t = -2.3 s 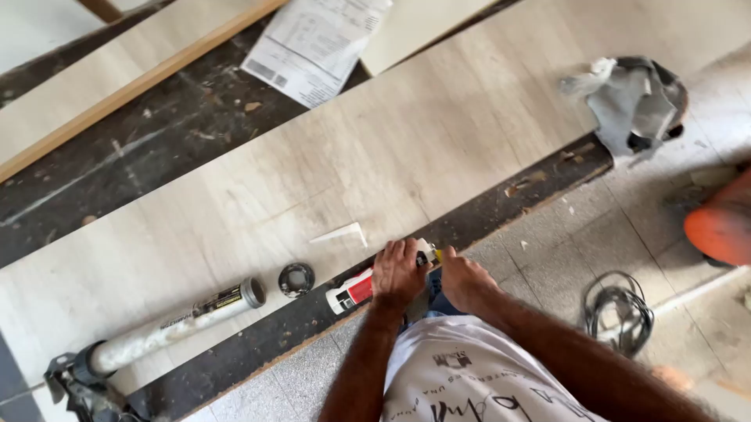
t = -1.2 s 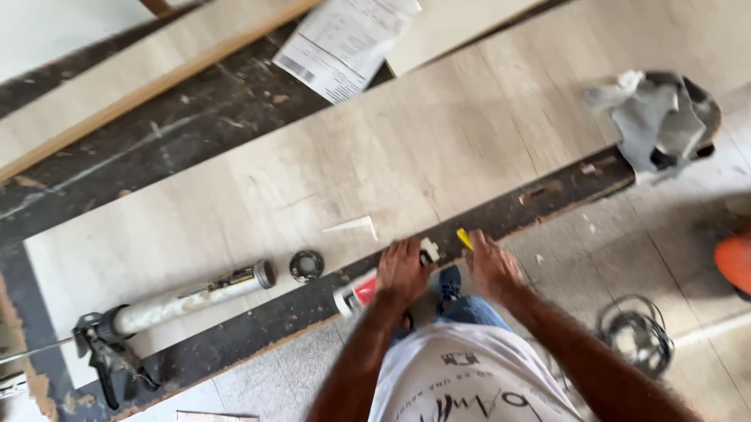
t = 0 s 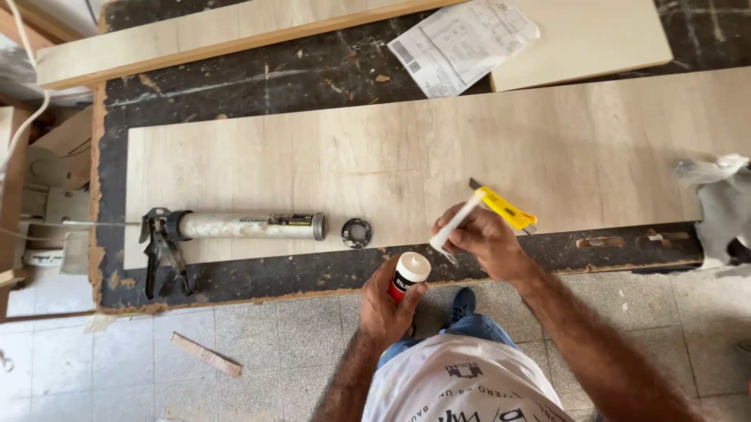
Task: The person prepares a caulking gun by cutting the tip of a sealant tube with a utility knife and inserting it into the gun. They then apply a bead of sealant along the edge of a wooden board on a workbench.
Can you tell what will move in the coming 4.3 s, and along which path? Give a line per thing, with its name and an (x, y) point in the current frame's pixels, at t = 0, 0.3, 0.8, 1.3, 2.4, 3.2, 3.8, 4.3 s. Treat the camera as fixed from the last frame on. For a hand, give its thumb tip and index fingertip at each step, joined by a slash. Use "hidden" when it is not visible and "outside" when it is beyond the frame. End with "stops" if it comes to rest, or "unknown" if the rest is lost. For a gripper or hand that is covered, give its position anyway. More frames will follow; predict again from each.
red and white sealant tube: (405, 279) (426, 283) (429, 288) (426, 286) (442, 292) (442, 290) (446, 275) (448, 282)
white plastic nozzle: (458, 219) (480, 234) (494, 256) (502, 271) (497, 266) (495, 270) hidden hidden
left hand: (425, 286)/(405, 257) (447, 296)/(435, 261) (451, 304)/(442, 267) (444, 302)/(438, 262) (482, 298)/(465, 260) (487, 303)/(479, 262) (492, 290)/(476, 250) (483, 307)/(470, 281)
right hand: (446, 234)/(437, 224) (473, 242)/(470, 229) (482, 262)/(484, 248) (482, 277)/(485, 261) (495, 269)/(496, 256) (496, 279)/(504, 262) (503, 257)/(508, 247) (492, 276)/(491, 261)

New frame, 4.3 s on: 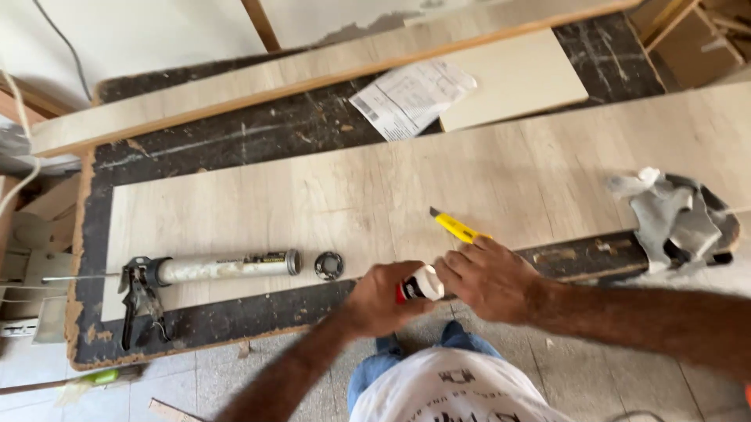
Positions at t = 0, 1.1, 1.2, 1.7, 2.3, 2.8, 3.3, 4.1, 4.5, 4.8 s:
red and white sealant tube: (405, 290) (438, 350) (440, 346) (422, 310) (393, 258) (400, 246) (396, 259) (389, 277) (372, 246) (332, 234)
white plastic nozzle: hidden (529, 342) (524, 322) (481, 277) (437, 294) (444, 288) (466, 280) (387, 231) (410, 172) (398, 175)
metal caulking gun: (209, 268) (209, 268) (209, 268) (209, 268) (209, 268) (209, 268) (209, 268) (209, 268) (193, 270) (199, 260)
left hand: (436, 308)/(426, 288) (470, 371)/(462, 356) (474, 352)/(460, 344) (457, 299)/(443, 286) (419, 263)/(424, 249) (423, 250)/(430, 243) (462, 296)/(454, 296) (410, 271)/(371, 246) (267, 288)/(269, 239) (246, 272)/(264, 251)
right hand: (447, 283)/(446, 270) (537, 393)/(524, 359) (508, 357)/(512, 352) (447, 275)/(468, 297) (399, 298)/(408, 287) (405, 287)/(415, 283) (433, 289)/(450, 306) (393, 331)/(374, 276) (360, 253)/(361, 242) (324, 236)/(338, 213)

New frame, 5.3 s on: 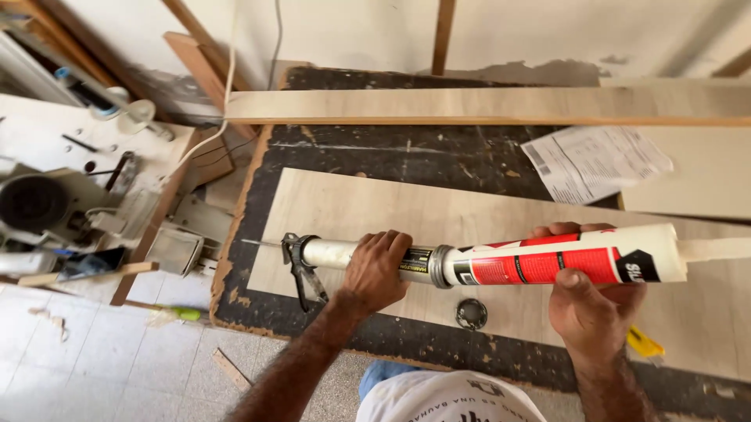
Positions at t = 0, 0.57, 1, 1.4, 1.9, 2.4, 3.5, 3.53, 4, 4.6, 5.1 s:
red and white sealant tube: (563, 260) (472, 256) (443, 262) (444, 264) (455, 248) (464, 247) hidden hidden hidden hidden hidden
white plastic nozzle: (718, 249) (625, 255) (498, 264) (496, 266) (510, 248) (514, 248) (519, 250) (519, 250) (520, 248) (526, 259) (530, 257)
metal caulking gun: (366, 259) (359, 259) (355, 266) (356, 266) (372, 254) (380, 251) (373, 258) (374, 257) (374, 257) (378, 260) (373, 269)
black ring end cap: (471, 313) (471, 313) (471, 313) (471, 313) (471, 313) (568, 251) (466, 259) (466, 258) (465, 256) (472, 264) (471, 268)
left hand: (403, 269)/(408, 248) (404, 257)/(403, 236) (399, 256)/(398, 238) (399, 265)/(402, 241) (408, 251)/(410, 229) (415, 252)/(420, 231) (413, 257)/(417, 233) (414, 257)/(418, 233) (414, 255)/(419, 233) (416, 264)/(426, 242) (418, 262)/(421, 241)
right hand: (562, 273)/(584, 237) (444, 298)/(467, 232) (454, 281)/(456, 231) (446, 268)/(448, 253) (478, 266)/(477, 248) (542, 286)/(560, 235) (458, 285)/(465, 232) (458, 285)/(465, 232) (460, 281)/(464, 229) (454, 308)/(454, 224) (443, 311)/(446, 213)

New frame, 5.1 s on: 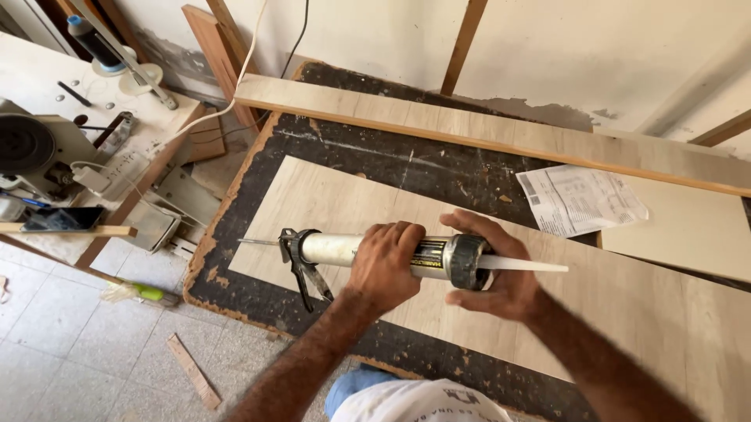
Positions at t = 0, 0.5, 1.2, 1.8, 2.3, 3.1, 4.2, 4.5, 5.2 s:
white plastic nozzle: (522, 265) (525, 251) (531, 245) (591, 275) (371, 111) (322, 146) (324, 170) (322, 170) (328, 171)
metal caulking gun: (375, 252) (374, 248) (376, 246) (389, 240) (449, 216) (457, 236) (455, 253) (452, 263) (450, 253)
black ring end cap: (471, 263) (470, 254) (474, 248) (503, 262) (417, 163) (368, 175) (364, 189) (362, 193) (365, 187)
left hand: (414, 257)/(421, 236) (410, 250)/(420, 231) (412, 250)/(423, 227) (432, 253)/(448, 224) (490, 236)/(476, 188) (364, 165)/(360, 142) (381, 191)/(369, 164) (373, 216)/(373, 171) (379, 186)/(366, 167)
right hand: (439, 301)/(454, 209) (432, 280)/(457, 227) (446, 272)/(477, 219) (470, 313)/(507, 211) (429, 289)/(439, 197) (472, 263)/(480, 229) (481, 293)/(474, 256) (474, 314)/(458, 276) (471, 294)/(472, 260)

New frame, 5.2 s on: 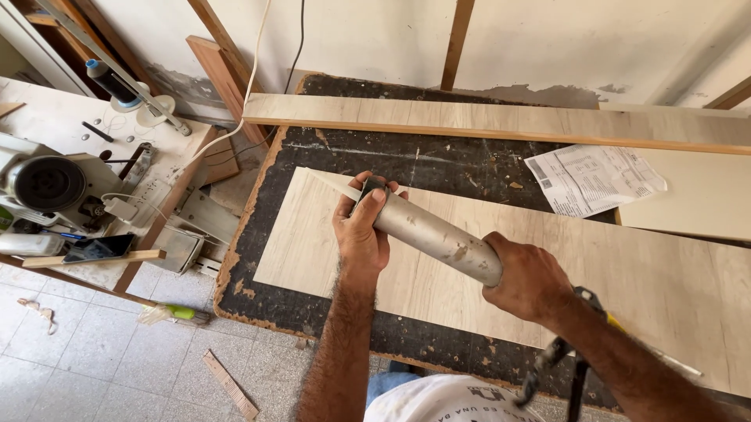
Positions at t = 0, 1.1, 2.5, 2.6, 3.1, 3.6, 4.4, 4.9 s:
white plastic nozzle: (334, 183) (341, 184) (353, 174) (352, 178) stops
metal caulking gun: (461, 251) (468, 253) (476, 244) (475, 246) stops
black ring end cap: (371, 195) (379, 198) stops
left hand: (384, 192)/(370, 175) (394, 191)/(379, 177) (386, 206)/(379, 189) (387, 206)/(377, 191) (389, 213)/(379, 183) (389, 205)/(380, 176) (391, 213)/(381, 176) (390, 207)/(374, 178)
right hand: (487, 289)/(485, 256) (498, 296)/(490, 262) (500, 282)/(497, 250) (500, 283)/(496, 251) (500, 288)/(491, 256) stops

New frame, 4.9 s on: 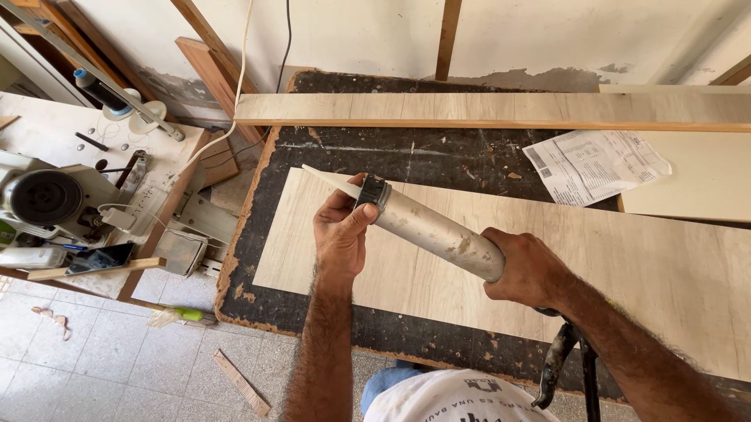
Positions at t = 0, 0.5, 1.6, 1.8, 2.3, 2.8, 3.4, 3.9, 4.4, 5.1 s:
white plastic nozzle: (331, 179) (331, 176) (331, 177) (334, 176) (333, 168) (334, 169) (339, 178) (329, 184) (342, 184) (319, 224)
metal caulking gun: (461, 246) (461, 245) (457, 243) (462, 248) (461, 248) (468, 243) (468, 243) (469, 246) (471, 239) (466, 271)
black ring end cap: (370, 196) (366, 196) (370, 191) (373, 192) (373, 186) (379, 185) (379, 195) (379, 201) (384, 196) (381, 241)
left hand: (376, 207)/(360, 177) (373, 202)/(358, 176) (363, 192)/(366, 165) (380, 198)/(371, 161) (381, 185)/(371, 169) (382, 191)/(375, 158) (390, 208)/(386, 165) (382, 230)/(384, 167) (394, 204)/(384, 170) (395, 278)/(385, 213)
right hand: (493, 285)/(479, 252) (491, 283)/(481, 251) (490, 285)/(476, 253) (493, 294)/(475, 265) (488, 296)/(471, 264) (498, 290)/(475, 253) (501, 288)/(478, 257) (494, 283)/(475, 251) (504, 274)/(488, 243) (483, 291)/(471, 266)

